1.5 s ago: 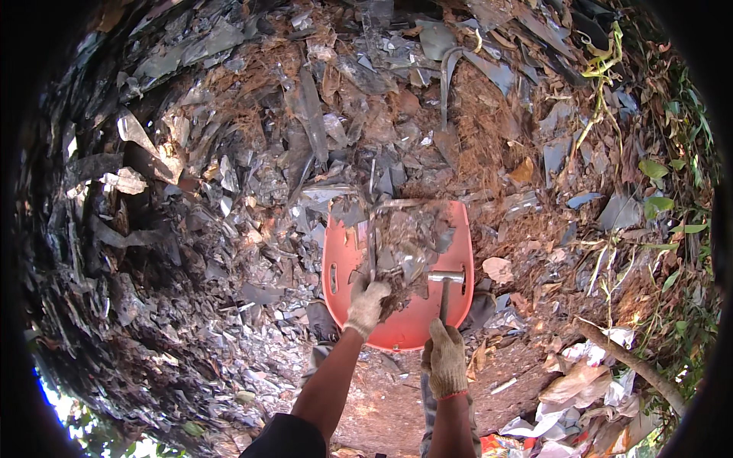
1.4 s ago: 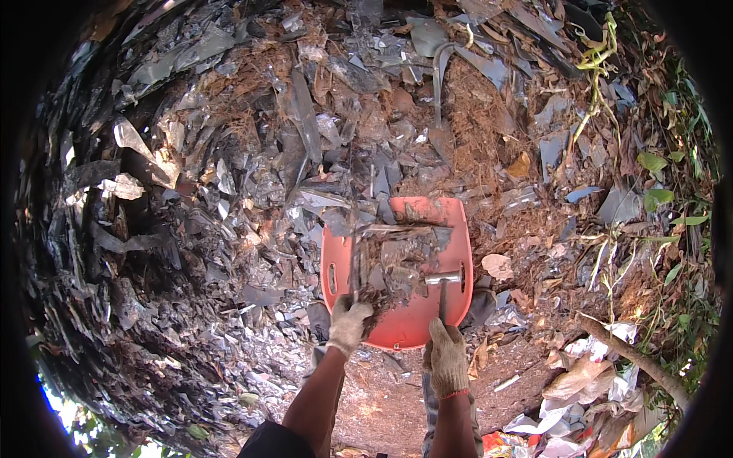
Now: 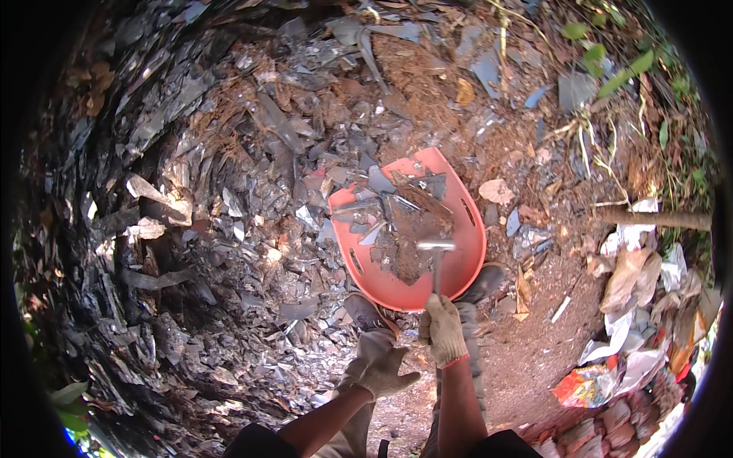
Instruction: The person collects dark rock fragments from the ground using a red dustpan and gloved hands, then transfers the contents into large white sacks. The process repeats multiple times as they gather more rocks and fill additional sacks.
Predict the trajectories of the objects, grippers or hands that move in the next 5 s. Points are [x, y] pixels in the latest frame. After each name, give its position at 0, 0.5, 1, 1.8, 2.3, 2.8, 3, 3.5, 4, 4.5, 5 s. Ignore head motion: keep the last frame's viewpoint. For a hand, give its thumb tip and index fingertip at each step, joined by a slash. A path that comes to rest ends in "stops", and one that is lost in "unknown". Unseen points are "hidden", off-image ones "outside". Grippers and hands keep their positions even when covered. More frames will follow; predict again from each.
small steel hammer: [436, 269] [461, 299] [488, 294] [435, 222] [480, 300] [437, 276] [432, 261] [405, 272] [409, 316] [425, 309] [403, 273]
small pointed grey shard: hidden hidden hidden hidden [361, 229] [361, 229] [361, 229] [361, 229] [366, 228] [403, 261] hidden
left hand: [417, 376]/[405, 349] [426, 394]/[411, 371] [401, 394]/[385, 372] [385, 378]/[374, 359] [382, 377]/[370, 358] [370, 373]/[360, 357] [376, 374]/[367, 359] [381, 375]/[369, 358] [358, 241]/[327, 211] [419, 303]/[418, 278] [367, 394]/[360, 370]
right hand: [433, 297]/[430, 308] [450, 320]/[447, 330] [478, 309]/[475, 321] [435, 245]/[432, 253] [463, 314]/[446, 318] [418, 288]/[402, 297] [406, 275]/[405, 280] [408, 295]/[418, 301] [396, 339]/[393, 344] [404, 337]/[406, 336] [412, 298]/[424, 303]

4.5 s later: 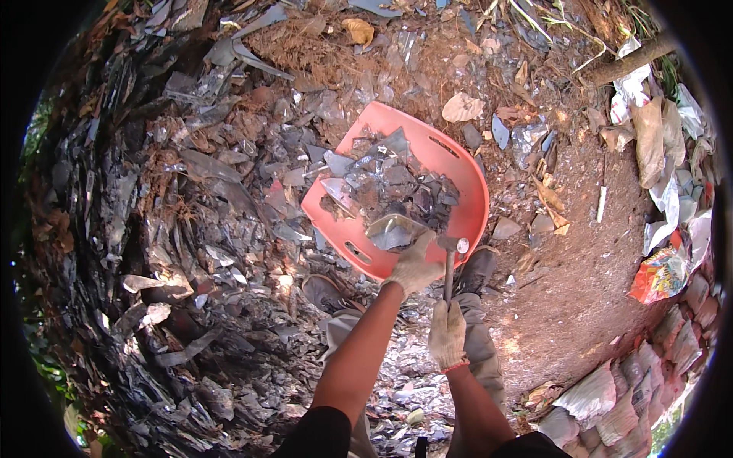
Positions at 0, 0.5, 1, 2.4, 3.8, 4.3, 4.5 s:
small steel hammer: [450, 269] [413, 241] [477, 269] hidden [521, 241] [524, 235] [530, 230]
bunch of long brown-grey shards: hidden hidden hidden [260, 170] [314, 204] [361, 169] [361, 169]
left hand: [441, 264]/[430, 238] [422, 383]/[410, 359] [421, 368]/[401, 347] [287, 181]/[243, 185] [339, 194]/[350, 209] [405, 204]/[389, 211] [409, 236]/[381, 224]
right hand: [437, 309]/[441, 306] [432, 263]/[448, 263] [483, 292]/[491, 295] [260, 166]/[297, 160] [553, 224]/[560, 212] [519, 254]/[517, 255] [517, 242]/[516, 242]

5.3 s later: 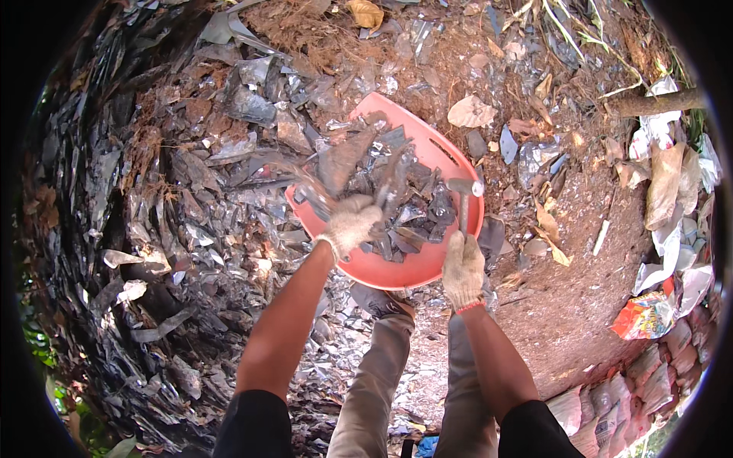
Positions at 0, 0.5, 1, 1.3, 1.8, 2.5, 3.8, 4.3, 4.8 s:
small steel hammer: [464, 210] [451, 232] [430, 223] [385, 247] [367, 219] [419, 295] [412, 277] [409, 276] [423, 259]
long narrow dark shard: hidden [272, 185] [272, 185] [272, 185] [272, 185] [275, 182] [318, 175] [377, 193] [377, 193]
left hand: [389, 218]/[388, 211] [405, 242]/[382, 228] [354, 251]/[348, 236] [373, 266]/[367, 259] [376, 265]/[347, 237] [258, 199]/[246, 171] [322, 214]/[329, 223] [377, 267]/[357, 259] [373, 251]/[355, 246]
right hand: [456, 235]/[453, 245] [444, 249]/[434, 260] [419, 245]/[412, 262] [401, 259]/[414, 252] [379, 238]/[395, 230] [412, 319]/[428, 328] [402, 304]/[424, 304] [399, 301]/[422, 301] [411, 287]/[430, 288]

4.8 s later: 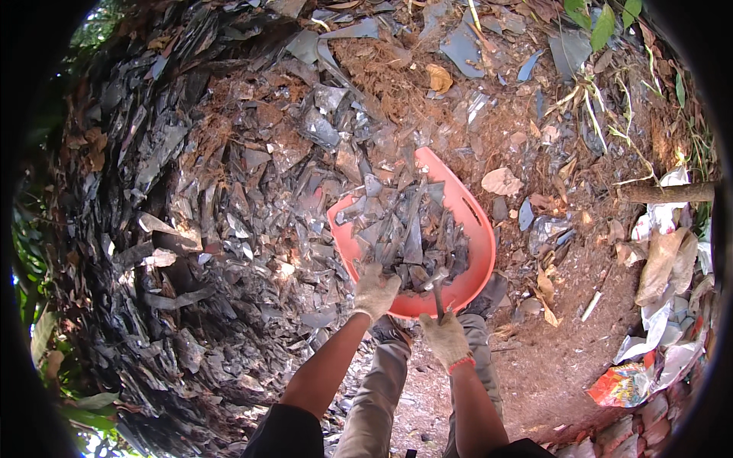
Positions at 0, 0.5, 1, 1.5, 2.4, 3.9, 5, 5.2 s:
small steel hammer: [439, 297] [447, 283] [462, 244] [425, 252] [456, 251] hidden [525, 223] [525, 223]
shiny blue-grey shard: [321, 128] [325, 129] [359, 179] [401, 227] hidden hidden hidden hidden
silvery reflective shard: [549, 232] [549, 232] [549, 232] [549, 232] [549, 232] [524, 211] [442, 213] [442, 213]
left hand: [398, 280]/[382, 272] [326, 131]/[307, 149] [344, 195]/[340, 228] [396, 261]/[394, 258] [394, 268]/[379, 263] [631, 320]/[611, 309] [438, 268]/[417, 239] [351, 226]/[311, 205]
right hand: [423, 318]/[436, 322] [432, 302]/[442, 315] [456, 275]/[453, 280] [429, 284]/[432, 287] [450, 279]/[454, 276] [505, 224]/[505, 224] [591, 307]/[594, 308] [601, 310]/[599, 315]

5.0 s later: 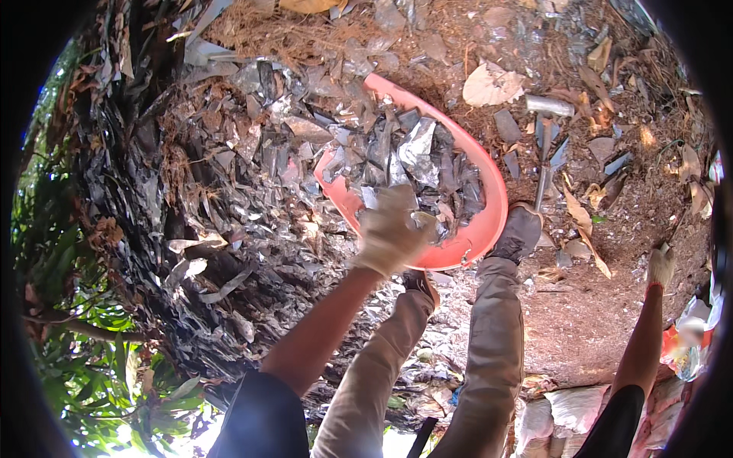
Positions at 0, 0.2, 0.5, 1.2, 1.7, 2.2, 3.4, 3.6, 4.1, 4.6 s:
hand rake with dry leaves on its tines: hidden hidden hidden [190, 86] [254, 97] [268, 125] [412, 158] [350, 145] [312, 126] [406, 186]
left hand: [432, 220]/[403, 187] [336, 184]/[293, 175] [311, 176]/[279, 155] [252, 149]/[272, 136] [316, 136]/[329, 134] [295, 200]/[274, 194] [397, 193]/[377, 177] [346, 208]/[318, 204] [310, 161]/[289, 170] [399, 217]/[390, 207]
right hand: [658, 250]/[662, 251] [667, 261]/[664, 265] [644, 268]/[639, 283] [231, 113]/[238, 102] [290, 137]/[292, 123] [322, 188]/[326, 166] [451, 233]/[458, 222] [384, 219]/[386, 207] [352, 172]/[352, 155] [448, 253]/[454, 244]

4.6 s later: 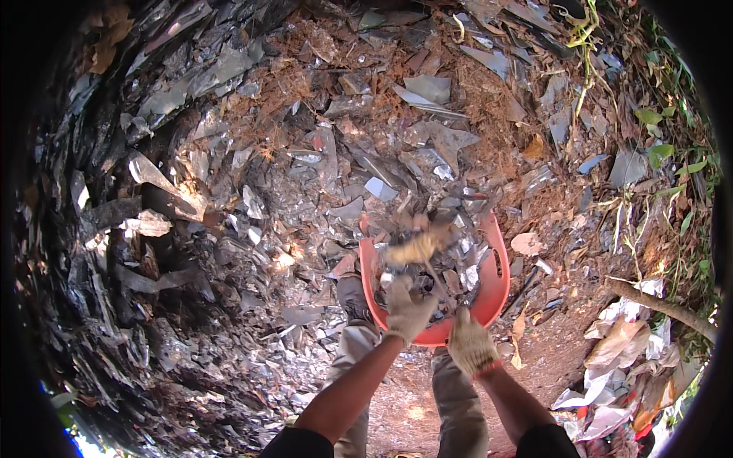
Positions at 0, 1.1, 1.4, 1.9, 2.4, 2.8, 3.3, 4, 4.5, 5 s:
red plastic dustpan: [435, 281] [435, 281] [435, 281] [432, 276] [428, 279] [418, 304] outside outside outside outside
hand rake with dry leaves on its tines: [435, 275] [453, 252] [485, 301] [518, 229] hidden hidden hidden hidden hidden hidden
left hand: [430, 296]/[417, 285] [378, 208]/[378, 200] [425, 272]/[405, 266] [375, 291]/[366, 291] [367, 282]/[370, 281] [352, 315]/[352, 313] outside outside outside outside
right hand: [458, 333]/[462, 327] [459, 316]/[464, 305] [490, 355]/[495, 351] [496, 252]/[496, 258] [484, 267]/[480, 278] [479, 324]/[491, 305] [558, 443]/[572, 421] outside outside outside

